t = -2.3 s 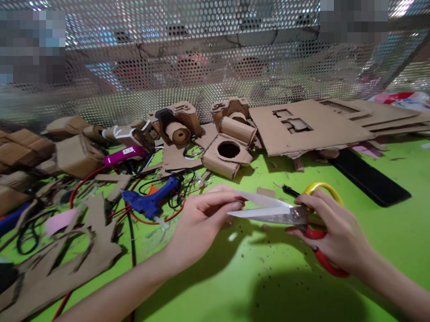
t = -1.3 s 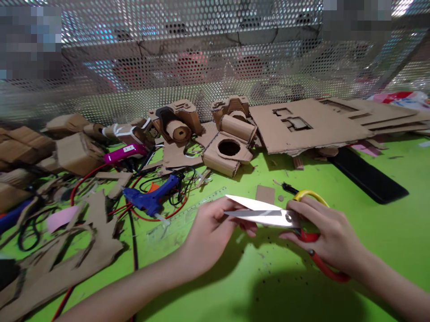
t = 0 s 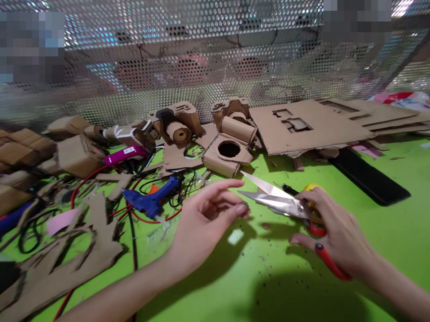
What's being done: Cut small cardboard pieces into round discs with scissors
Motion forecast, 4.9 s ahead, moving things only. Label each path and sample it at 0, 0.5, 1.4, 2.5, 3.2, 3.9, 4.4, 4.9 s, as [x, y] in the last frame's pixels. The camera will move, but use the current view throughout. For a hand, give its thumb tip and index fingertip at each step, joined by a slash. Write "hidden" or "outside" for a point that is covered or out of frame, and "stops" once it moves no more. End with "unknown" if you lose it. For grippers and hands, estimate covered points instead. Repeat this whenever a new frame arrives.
red and yellow handled scissors: [299, 209] [292, 223] [296, 221] [295, 222] [294, 223] [307, 186] [303, 188] [301, 194]
small cardboard disc: [266, 226] [266, 226] [266, 226] [266, 226] [266, 226] [266, 226] [268, 224] [263, 214]
left hand: [247, 208]/[242, 189] [245, 215]/[223, 196] [245, 215]/[226, 197] [250, 215]/[260, 212] [249, 215]/[256, 215] [254, 213]/[256, 219] [264, 228]/[268, 230] [260, 215]/[265, 219]
right hand: [285, 234]/[293, 209] [281, 242]/[284, 221] [290, 235]/[289, 216] [286, 239]/[290, 217] [288, 232]/[291, 214] [298, 198]/[304, 189] [294, 200]/[302, 195] [293, 205]/[298, 198]

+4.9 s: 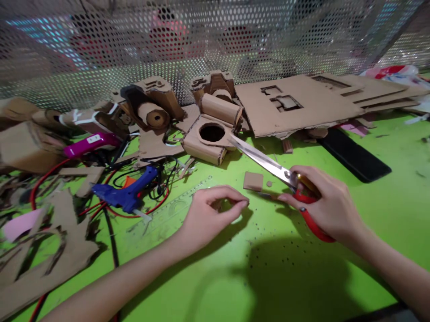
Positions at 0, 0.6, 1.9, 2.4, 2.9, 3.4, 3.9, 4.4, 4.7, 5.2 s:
red and yellow handled scissors: [289, 177] [284, 209] [291, 181] [287, 184] [284, 197] [280, 203] [278, 205] [279, 208] [300, 188] [283, 200]
small cardboard disc: [247, 202] hidden [233, 203] [231, 195] [226, 202] hidden hidden hidden [222, 200] hidden
left hand: [246, 202]/[251, 205] [235, 214]/[237, 220] [234, 206]/[245, 206] [234, 200]/[233, 193] [235, 198]/[227, 187] [229, 208]/[217, 195] [230, 206]/[209, 198] [235, 202]/[206, 199] [232, 197]/[220, 194] [238, 198]/[218, 186]
right hand: [280, 190]/[285, 182] [274, 218]/[280, 197] [283, 195]/[286, 188] [275, 200]/[282, 191] [269, 222]/[279, 194] [270, 220]/[274, 201] [270, 219]/[275, 207] [270, 220]/[271, 207] [285, 205]/[287, 190] [273, 218]/[276, 200]

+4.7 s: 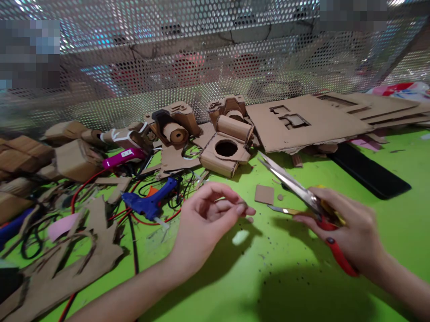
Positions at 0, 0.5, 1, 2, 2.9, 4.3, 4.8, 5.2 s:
red and yellow handled scissors: [310, 200] [294, 212] [289, 218] [298, 203] [290, 217] [297, 200] [288, 217] [286, 219]
left hand: [247, 207]/[237, 203] [253, 207]/[235, 196] [255, 209]/[227, 202] [252, 206]/[244, 196] [258, 216]/[229, 200] [249, 205]/[239, 194] [253, 206]/[222, 208] [254, 206]/[224, 210]
right hand: [296, 217]/[298, 202] [285, 229]/[287, 212] [279, 234]/[283, 218] [289, 216]/[294, 205] [280, 230]/[284, 215] [287, 221]/[294, 205] [277, 230]/[285, 220] [273, 231]/[282, 221]

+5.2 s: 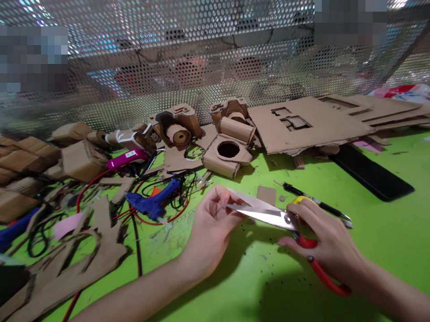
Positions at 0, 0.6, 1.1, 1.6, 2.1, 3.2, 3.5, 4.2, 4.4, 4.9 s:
red and yellow handled scissors: [288, 220] [289, 221] [290, 222] [300, 203] [291, 220] [289, 222] [290, 225] [289, 229] [296, 211] [306, 196]
small cardboard disc: hidden hidden hidden [241, 205] hidden hidden hidden hidden [239, 215] [237, 207]
left hand: [257, 206]/[227, 210] [249, 213]/[220, 212] [248, 212]/[214, 211] [244, 204]/[230, 193] [255, 211]/[230, 204] [243, 212]/[216, 213] [237, 213]/[210, 214] [237, 217]/[210, 206] [242, 215]/[221, 201] [240, 209]/[238, 201]
right hand: [275, 231]/[284, 222] [279, 234]/[284, 222] [281, 235]/[285, 224] [285, 229]/[295, 208] [275, 234]/[283, 222] [279, 238]/[284, 222] [279, 236]/[283, 223] [280, 238]/[284, 226] [286, 233]/[290, 212] [295, 207]/[299, 200]

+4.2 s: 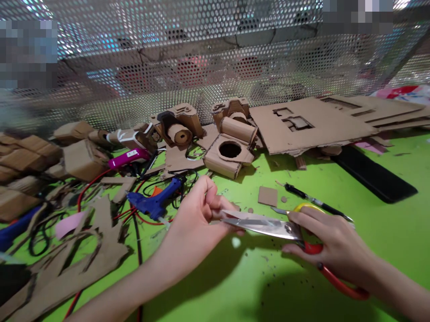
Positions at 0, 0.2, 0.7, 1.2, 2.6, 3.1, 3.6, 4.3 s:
red and yellow handled scissors: [291, 230] [298, 213] [308, 197] [298, 213] [321, 190] [319, 191] [317, 193] [312, 201]
small cardboard disc: hidden [242, 216] [239, 208] [241, 205] [261, 231] stops
small cardboard disc: [284, 199] [284, 199] [284, 199] hidden hidden hidden [283, 191] [260, 197]
left hand: [240, 218]/[213, 207] [244, 216]/[224, 202] [243, 210]/[241, 201] [242, 200]/[225, 194] unknown
right hand: [282, 240]/[287, 227] [289, 234]/[293, 213] [298, 208]/[301, 201] [289, 229]/[290, 213] [307, 197]/[312, 190] [305, 200]/[310, 192] [303, 201]/[309, 194] [298, 211]/[301, 203]

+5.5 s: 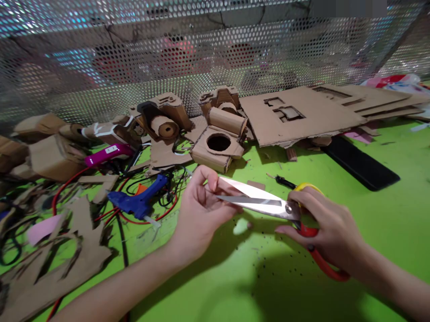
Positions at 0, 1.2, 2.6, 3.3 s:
left hand: [247, 204]/[214, 194] [234, 218]/[208, 183] [250, 200]/[216, 203] [248, 203]/[213, 206]

